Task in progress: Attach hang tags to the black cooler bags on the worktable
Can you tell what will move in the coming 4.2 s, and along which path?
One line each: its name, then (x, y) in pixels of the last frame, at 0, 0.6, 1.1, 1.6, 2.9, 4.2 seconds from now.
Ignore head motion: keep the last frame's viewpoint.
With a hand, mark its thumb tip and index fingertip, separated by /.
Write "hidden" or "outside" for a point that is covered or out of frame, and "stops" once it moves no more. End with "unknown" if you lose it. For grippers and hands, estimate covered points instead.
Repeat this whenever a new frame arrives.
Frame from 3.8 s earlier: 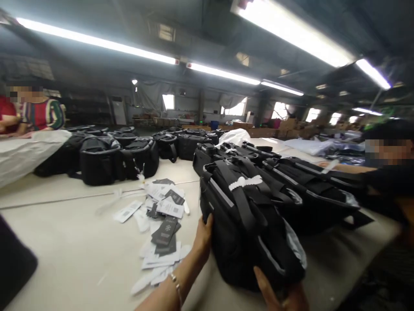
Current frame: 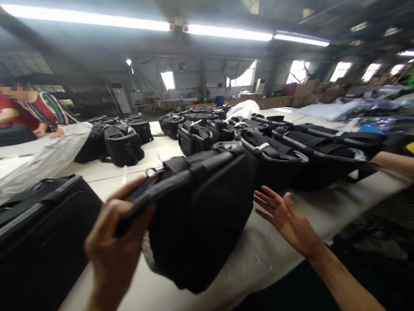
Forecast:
black cooler bag with shoulder strap: (197, 216) (210, 230) (207, 245) (209, 233) (201, 226) (201, 226)
left hand: (162, 221)/(156, 233) (135, 220)/(158, 215) (171, 174)/(187, 181) unknown
right hand: (281, 192)/(257, 187) (281, 172)/(272, 163) (259, 183)/(260, 172) (215, 161)/(226, 165) (337, 6)/(312, 28) (211, 67)/(210, 59)

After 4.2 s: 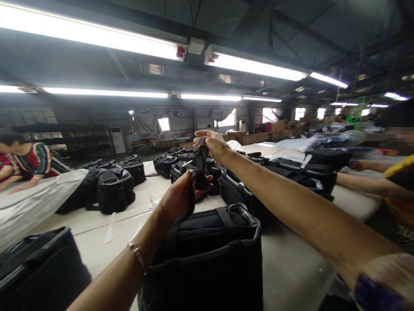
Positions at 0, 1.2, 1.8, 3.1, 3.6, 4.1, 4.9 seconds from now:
left hand: (192, 170)/(198, 176) (183, 212)/(186, 211) (181, 215)/(179, 214) (207, 212)/(196, 219) (205, 208)/(194, 219) (208, 210)/(203, 221) (148, 192)/(155, 193)
right hand: (194, 137)/(193, 131) (228, 189)/(225, 191) (201, 237)/(186, 203) (212, 205)/(204, 191) (226, 211)/(213, 196) (242, 166)/(236, 162) (150, 188)/(141, 178)

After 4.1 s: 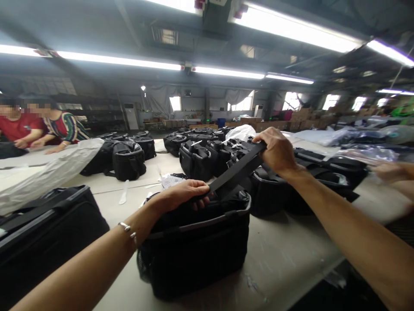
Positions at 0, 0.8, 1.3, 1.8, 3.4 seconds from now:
black cooler bag with shoulder strap: (194, 242) (194, 242) (194, 242) (194, 242) (204, 238)
left hand: (217, 189)/(210, 198) (157, 163)/(164, 165) (146, 175)/(142, 177) (154, 196)/(157, 191) (207, 187)/(204, 207)
right hand: (259, 149)/(252, 144) (159, 160)/(150, 149) (206, 188)/(198, 179) (225, 192)/(221, 189) (235, 195)/(216, 190)

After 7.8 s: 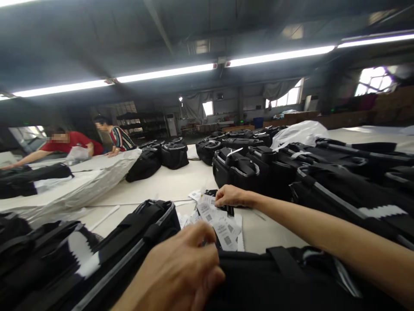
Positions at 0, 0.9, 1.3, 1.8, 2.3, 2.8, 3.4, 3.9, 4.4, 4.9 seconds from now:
black cooler bag with shoulder strap: (272, 283) (235, 271) outside hidden hidden hidden hidden hidden hidden hidden
left hand: (218, 267)/(213, 291) (207, 223)/(200, 230) (212, 213)/(206, 225) outside (241, 292)/(219, 297) unknown

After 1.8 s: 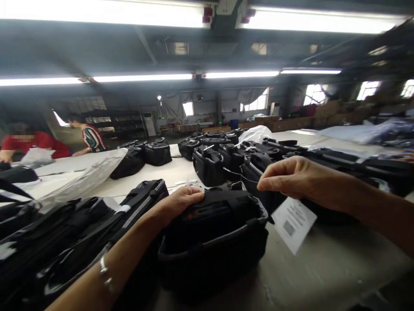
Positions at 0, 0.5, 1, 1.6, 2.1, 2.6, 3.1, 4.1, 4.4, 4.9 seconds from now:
black cooler bag with shoulder strap: (213, 240) (208, 242) (204, 237) stops
hang tag with string: (294, 222) (268, 284) hidden hidden hidden (233, 259) (230, 290) (223, 273) (218, 274) (219, 274)
left hand: (209, 193)/(201, 204) (201, 192)/(194, 198) (175, 201)/(177, 197) (182, 244)/(188, 234) (182, 246)/(185, 229) (181, 233)/(182, 239) (178, 245)/(182, 259) (200, 258)/(202, 267) (201, 259)/(204, 270) (200, 258)/(201, 271)
right hand: (258, 180)/(261, 187) (243, 251)/(245, 257) (237, 231)/(234, 236) (223, 222)/(227, 230) (204, 226)/(197, 226) (201, 231)/(197, 234) (225, 279)/(220, 262) (205, 266)/(214, 257) (200, 270)/(211, 264) (200, 271)/(211, 266)

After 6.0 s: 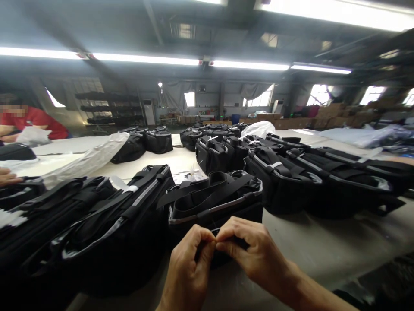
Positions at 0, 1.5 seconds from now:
black cooler bag with shoulder strap: (216, 214) (217, 224)
left hand: (213, 242)/(214, 252) (193, 210)/(190, 206)
right hand: (219, 245)/(218, 247) (229, 172)/(227, 179)

